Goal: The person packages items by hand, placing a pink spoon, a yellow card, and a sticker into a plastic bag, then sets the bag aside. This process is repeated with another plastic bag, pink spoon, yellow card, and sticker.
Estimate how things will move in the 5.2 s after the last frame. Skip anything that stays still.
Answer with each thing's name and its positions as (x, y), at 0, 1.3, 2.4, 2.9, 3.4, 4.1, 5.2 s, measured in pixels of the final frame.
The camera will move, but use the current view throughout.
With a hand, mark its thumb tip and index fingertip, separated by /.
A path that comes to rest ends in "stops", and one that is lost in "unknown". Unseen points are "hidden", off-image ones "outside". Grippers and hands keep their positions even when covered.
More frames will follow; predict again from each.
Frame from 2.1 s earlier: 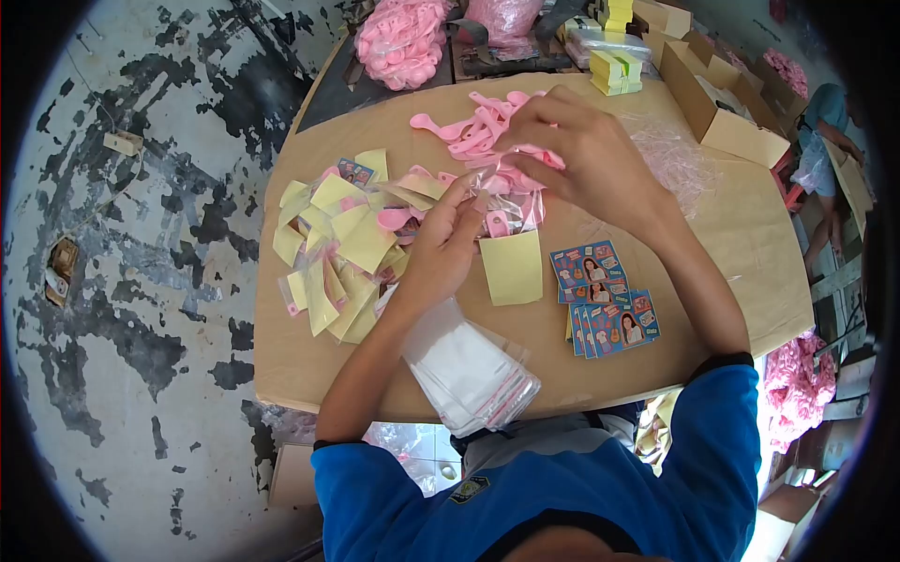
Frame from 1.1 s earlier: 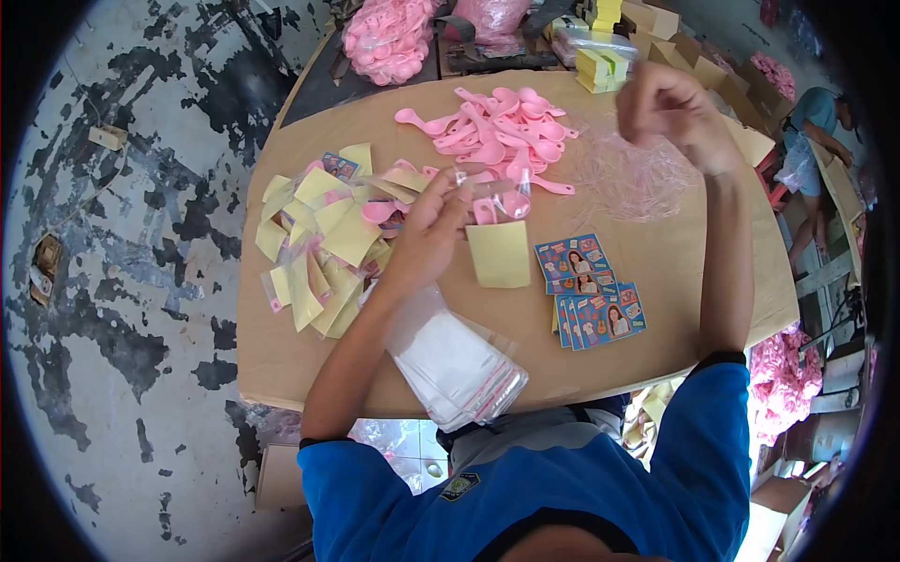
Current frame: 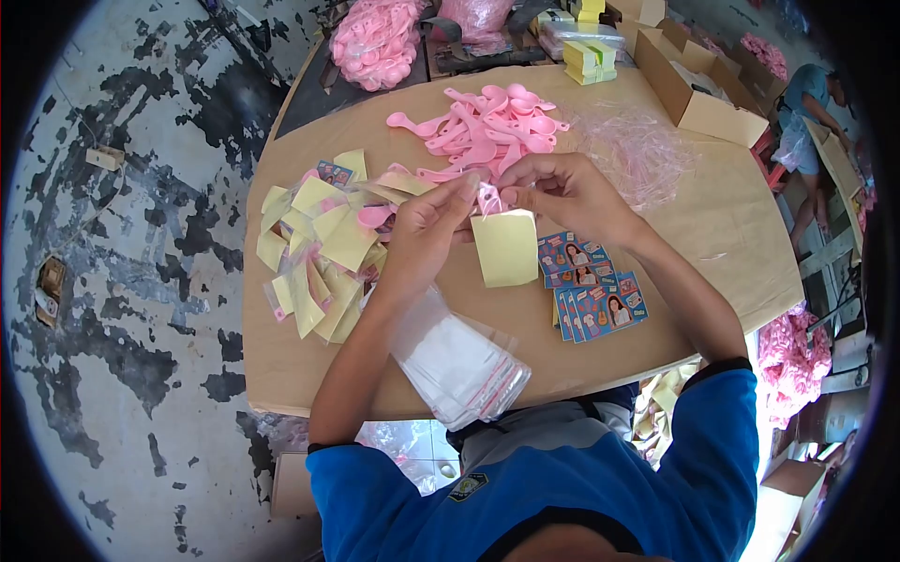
clear packet with yellow card and pink spoon: (503, 239) (497, 252) (486, 223) (345, 197) stops
clear plastic bag: hidden hidden hidden (461, 334) (477, 319) (478, 198) (425, 202)
blue picture sticker card with yellow back: (568, 251) (568, 251) (568, 251) (568, 251) (568, 251) (569, 252) (559, 213)
left hand: (469, 188)/(488, 177) (454, 211)/(473, 214) (467, 229)/(445, 205) (303, 163)/(287, 149) (457, 385)/(459, 372) (481, 185)/(491, 172) (453, 188)/(470, 183)
right hand: (508, 202)/(497, 191) (545, 202)/(522, 207) (500, 200)/(491, 185) (474, 320)/(481, 303) (479, 303)/(482, 302) (606, 271)/(575, 241) (566, 211)/(556, 191)

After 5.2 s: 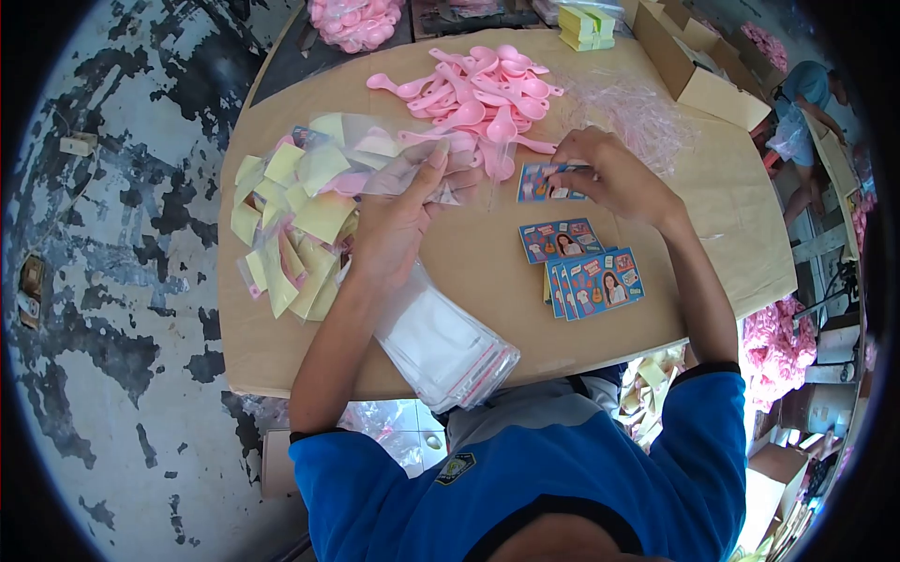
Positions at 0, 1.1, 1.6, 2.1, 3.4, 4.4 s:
clear plastic bag: (405, 166) (403, 146) (453, 184) (344, 168) (357, 161) (414, 149)
blue picture sticker card with yellow back: (553, 181) (479, 183) (459, 190) (330, 173) (341, 161) (413, 146)
pink plastic spoon: hidden hidden hidden hidden (500, 107) (498, 137)
left hand: (437, 151)/(456, 145) (469, 170)/(471, 158) (457, 178)/(468, 142) (392, 158)/(368, 116) (403, 151)/(373, 117) (407, 150)/(403, 111)
right hand: (561, 179)/(550, 157) (513, 196)/(506, 198) (496, 205)/(503, 216) (624, 130)/(618, 122) (496, 115)/(491, 101) (528, 129)/(509, 123)

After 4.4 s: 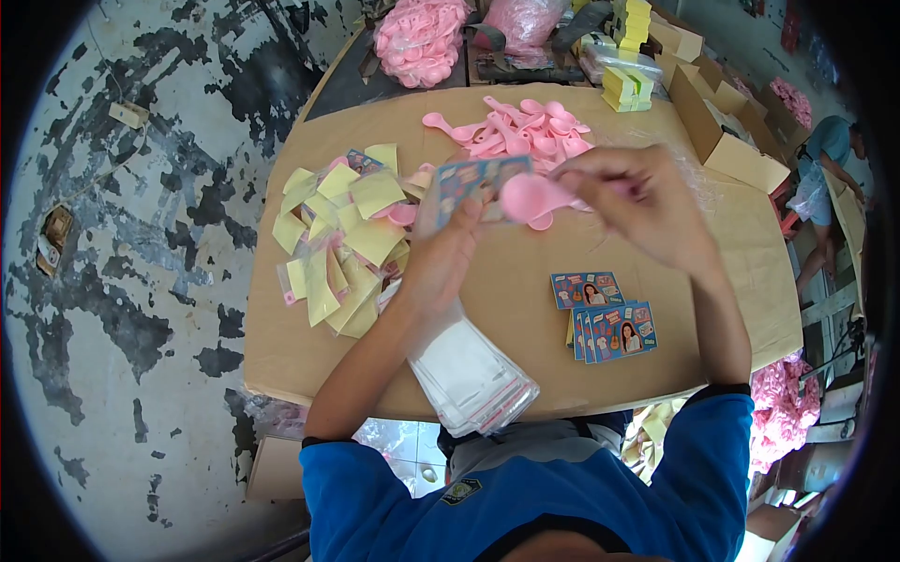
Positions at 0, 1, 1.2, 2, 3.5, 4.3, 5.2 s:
clear plastic bag: (475, 192) (522, 260) (529, 275) (522, 287) (514, 260) (514, 247) (506, 257)
blue picture sticker card with yellow back: (478, 191) (523, 281) (528, 292) (521, 300) (514, 274) (514, 252) (506, 261)
pink plastic spoon: (551, 194) (525, 242) (529, 251) (524, 259) (515, 235) (506, 200) (507, 209)
left hand: (472, 194)/(468, 156) (500, 213)/(517, 201) (508, 222)/(522, 205) (505, 227)/(517, 226) (486, 205)/(501, 192) (485, 197)/(497, 191) (475, 216)/(494, 211)
right hand: (577, 190)/(561, 183) (541, 201)/(536, 169) (529, 213)/(524, 191) (523, 222)/(517, 205) (678, 170)/(675, 171) (523, 208)/(514, 199) (561, 224)/(531, 219)

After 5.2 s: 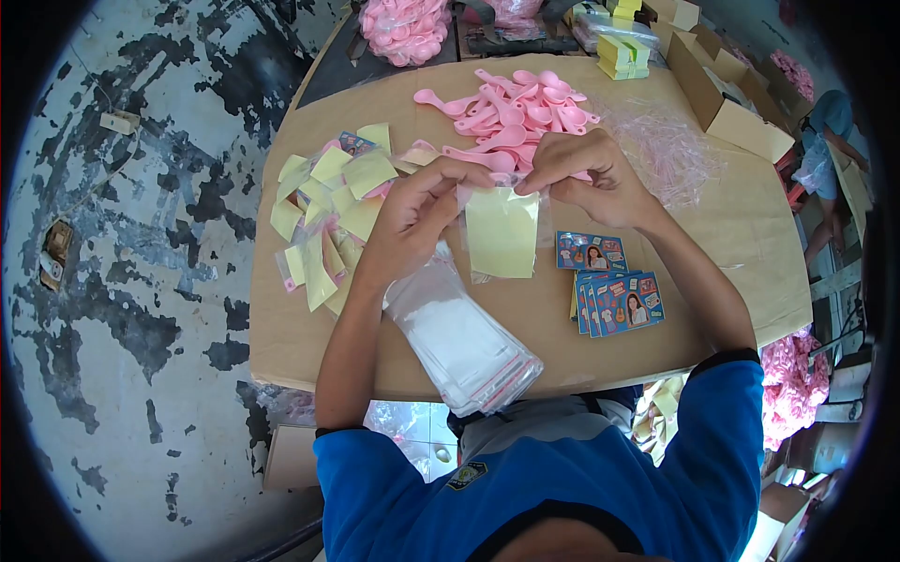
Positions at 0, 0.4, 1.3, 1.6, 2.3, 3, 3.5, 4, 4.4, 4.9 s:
clear plastic bag: (502, 229) (501, 242) (354, 194) (347, 205) stops
blue picture sticker card with yellow back: (502, 233) (501, 245) (353, 194) (346, 203) stops
pink plastic spoon: (501, 180) (499, 186) (373, 219) (358, 232) stops
clear plastic bag: hidden hidden (456, 327) (449, 317) (501, 248) (437, 154) (419, 158) (389, 158) (385, 168) (464, 177)
blue picture sticker card with yellow back: (591, 251) (591, 251) (591, 251) (591, 251) (591, 251) (572, 246) (534, 181) (539, 100) (501, 163) (479, 179)
left hand: (464, 187)/(484, 181) (453, 195)/(472, 198) (323, 152)/(309, 134) (444, 370)/(456, 350) (462, 361)/(471, 324) (437, 146)/(452, 135) (490, 176)/(493, 161) (436, 147)/(450, 144) (444, 149)/(446, 138) (484, 162)/(504, 145)
right hand: (557, 193)/(524, 188) (560, 201)/(527, 199) (481, 324)/(498, 304) (484, 319)/(498, 316) (519, 227)/(512, 230) (625, 246)/(598, 233) (585, 194)/(575, 173) (560, 114)/(555, 98) (513, 176)/(511, 166) (509, 195)/(497, 183)

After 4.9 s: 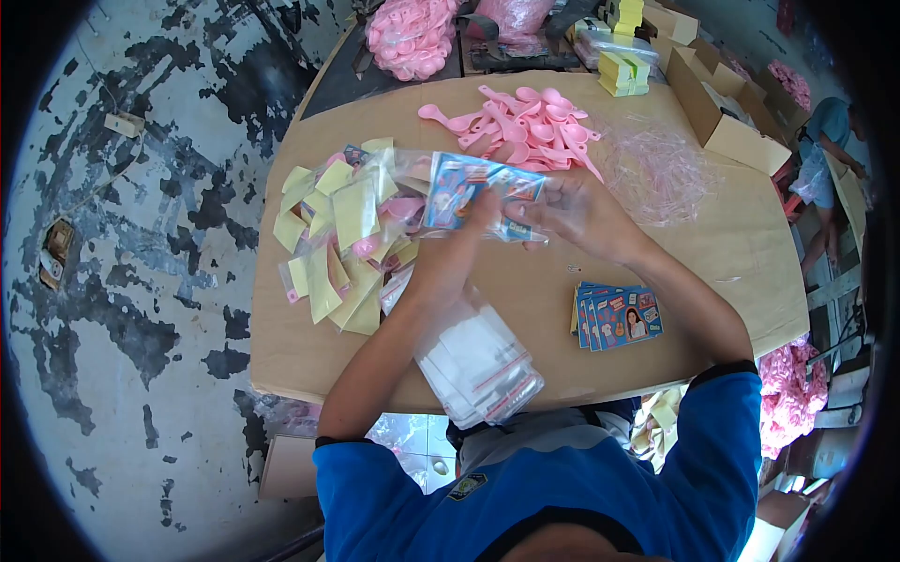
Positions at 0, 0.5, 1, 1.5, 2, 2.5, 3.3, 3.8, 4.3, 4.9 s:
clear plastic bag: (471, 195) (423, 189) (428, 185) (400, 174) (407, 176) (467, 170) (541, 250) (548, 290) (543, 305) (527, 250)
blue picture sticker card with yellow back: (485, 197) (410, 190) (415, 186) (387, 179) (393, 181) (464, 170) (552, 273) (549, 310) (542, 323) (530, 269)
pink plastic spoon: hidden hidden (588, 162) (556, 134) (567, 133) (531, 173) (537, 228) (548, 261) (545, 274) (523, 227)
left hand: (492, 182)/(510, 165) (460, 184)/(446, 147) (474, 181)/(452, 138) (424, 160)/(410, 127) (431, 163)/(416, 124) (446, 179)/(456, 147) (554, 251)/(558, 228) (531, 231)/(539, 209) (533, 258)/(544, 238) (495, 194)/(514, 191)
right hand: (514, 213)/(502, 201) (560, 156)/(552, 157) (587, 154)/(590, 145) (584, 136)/(570, 129) (595, 131)/(589, 124) (581, 152)/(569, 149) (549, 182)/(547, 181) (540, 210)/(538, 193) (549, 220)/(545, 206) (634, 152)/(626, 153)

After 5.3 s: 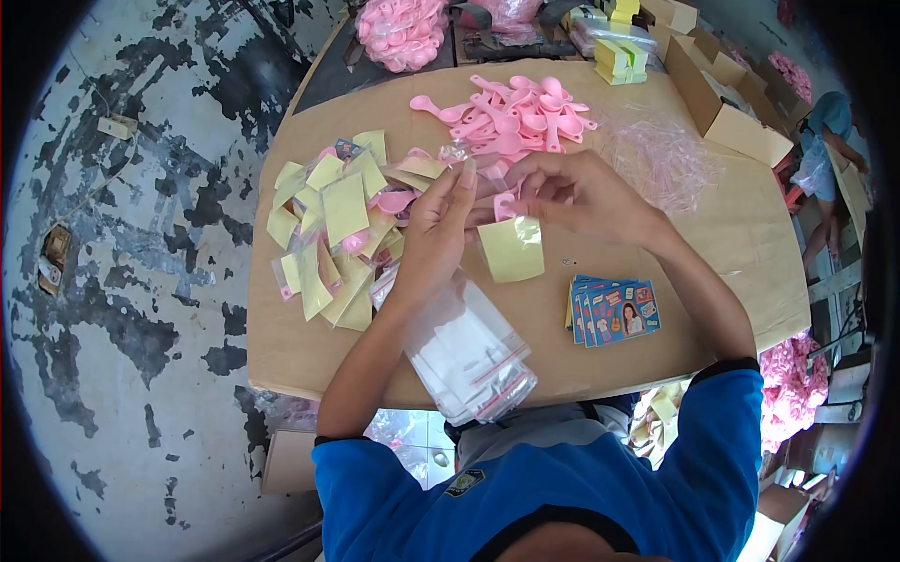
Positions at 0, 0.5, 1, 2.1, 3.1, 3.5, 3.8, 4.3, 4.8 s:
clear plastic bag: (509, 235) (513, 234) (512, 244) (324, 209) (314, 280) stops
blue picture sticker card with yellow back: (512, 249) (513, 244) (514, 250) (324, 215) (315, 283) stops
clear plastic bag: hidden hidden hidden hidden (469, 276) (525, 311) (461, 303) (527, 254) (542, 260)
left hand: (469, 173)/(490, 164) (482, 182)/(499, 173) (478, 193)/(494, 183) (320, 189)/(310, 163) (454, 378)/(457, 369) (477, 364)/(474, 328) (444, 346)/(444, 341) (426, 344)/(416, 339) (514, 379)/(506, 337)
right hand: (528, 205)/(513, 194) (526, 202)/(514, 192) (551, 194)/(525, 184) (507, 246)/(500, 245) (486, 258)/(488, 257) (536, 280)/(534, 288) (498, 302)/(496, 301) (561, 222)/(551, 236) (574, 238)/(558, 247)

